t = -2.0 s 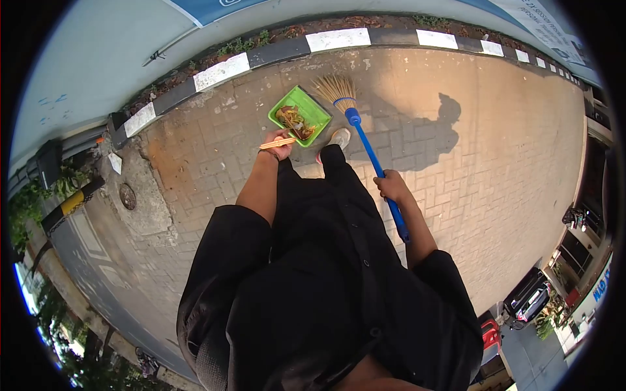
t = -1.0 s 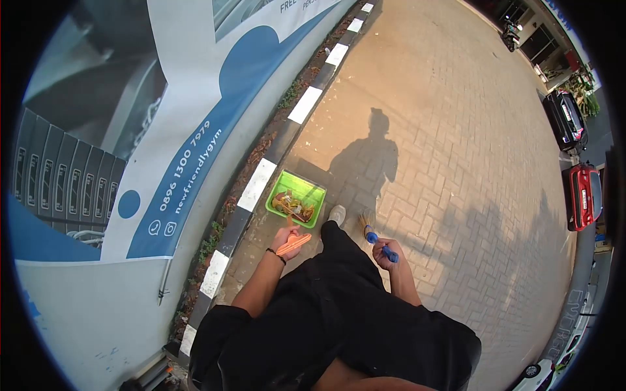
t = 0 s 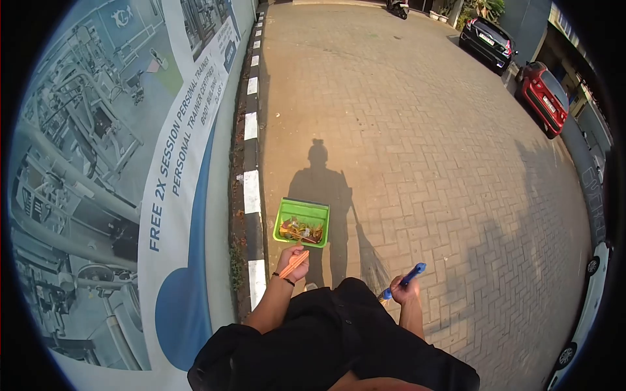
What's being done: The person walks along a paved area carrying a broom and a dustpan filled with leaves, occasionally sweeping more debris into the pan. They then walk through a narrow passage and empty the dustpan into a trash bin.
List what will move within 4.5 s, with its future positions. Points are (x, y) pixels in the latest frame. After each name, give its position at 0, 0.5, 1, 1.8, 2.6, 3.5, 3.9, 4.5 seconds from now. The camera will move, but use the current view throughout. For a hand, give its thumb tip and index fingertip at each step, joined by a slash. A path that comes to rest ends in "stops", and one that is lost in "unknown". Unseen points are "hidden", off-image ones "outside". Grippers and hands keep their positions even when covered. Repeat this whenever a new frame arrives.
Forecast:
green dustpan with orange handle: (301, 226) (310, 100) (295, 52) (292, 17) (283, 6) outside outside outside
straw broom with blue handle: (391, 290) (372, 104) (334, 50) (318, 17) (301, 7) outside outside outside
left hand: (302, 247)/(301, 246) (305, 112)/(307, 112) (298, 58)/(295, 59) (291, 21)/(292, 21) (281, 8)/(283, 8) outside outside outside
right hand: (406, 274)/(405, 276) (372, 106)/(373, 108) (342, 49)/(340, 52) (319, 16)/(320, 17) (302, 6)/(301, 7) outside outside outside

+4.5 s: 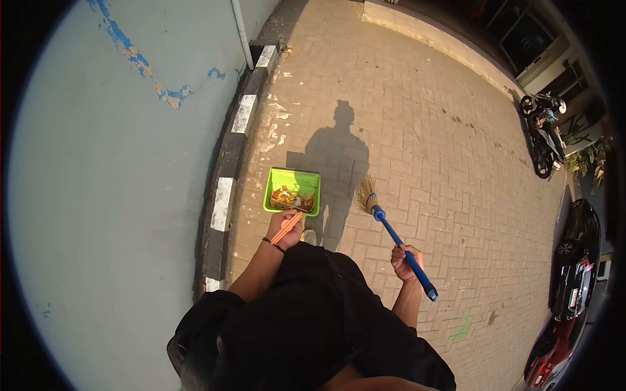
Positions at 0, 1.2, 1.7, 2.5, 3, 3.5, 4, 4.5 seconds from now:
green dustpan with orange handle: (292, 195) outside outside outside outside outside outside outside
straw broom with blue handle: (387, 227) (364, 1) outside outside outside outside stops
left hand: (296, 209)/(291, 211) outside outside outside outside outside outside outside
right hand: (405, 245)/(403, 247) (376, 2)/(373, 3) outside outside outside outside stops

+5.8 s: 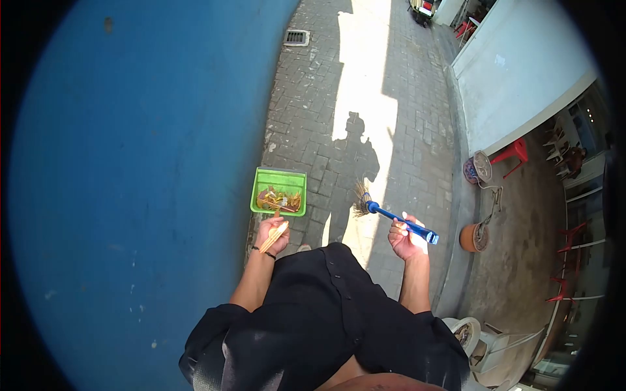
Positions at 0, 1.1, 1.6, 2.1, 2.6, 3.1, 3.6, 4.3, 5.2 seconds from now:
green dustpan with orange handle: (279, 195) (308, 5) outside outside outside outside outside outside outside
straw broom with blue handle: (383, 212) (345, 2) outside outside outside outside outside outside outside
left hand: (282, 217)/(277, 219) (306, 8)/(305, 8) outside outside outside outside outside outside outside
right hand: (407, 214)/(400, 220) (354, 1)/(354, 1) outside outside outside outside outside outside outside

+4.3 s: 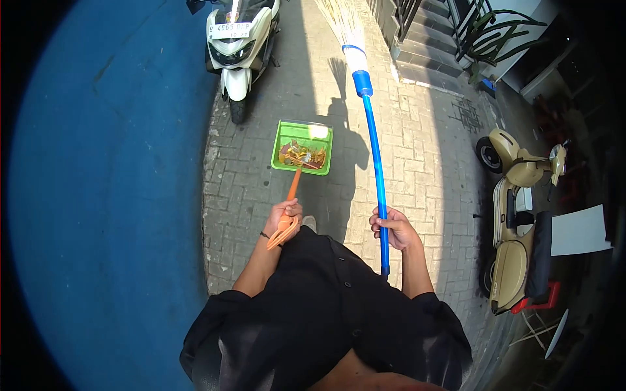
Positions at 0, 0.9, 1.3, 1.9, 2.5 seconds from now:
green dustpan with orange handle: (301, 154) (329, 3) outside outside outside
straw broom with blue handle: (369, 112) (353, 3) (354, 8) (357, 4) outside
left hand: (295, 199)/(290, 205) (327, 13)/(325, 13) outside outside outside
right hand: (378, 219)/(376, 212) (360, 15)/(363, 17) (356, 13)/(357, 12) (361, 3)/(362, 4) outside

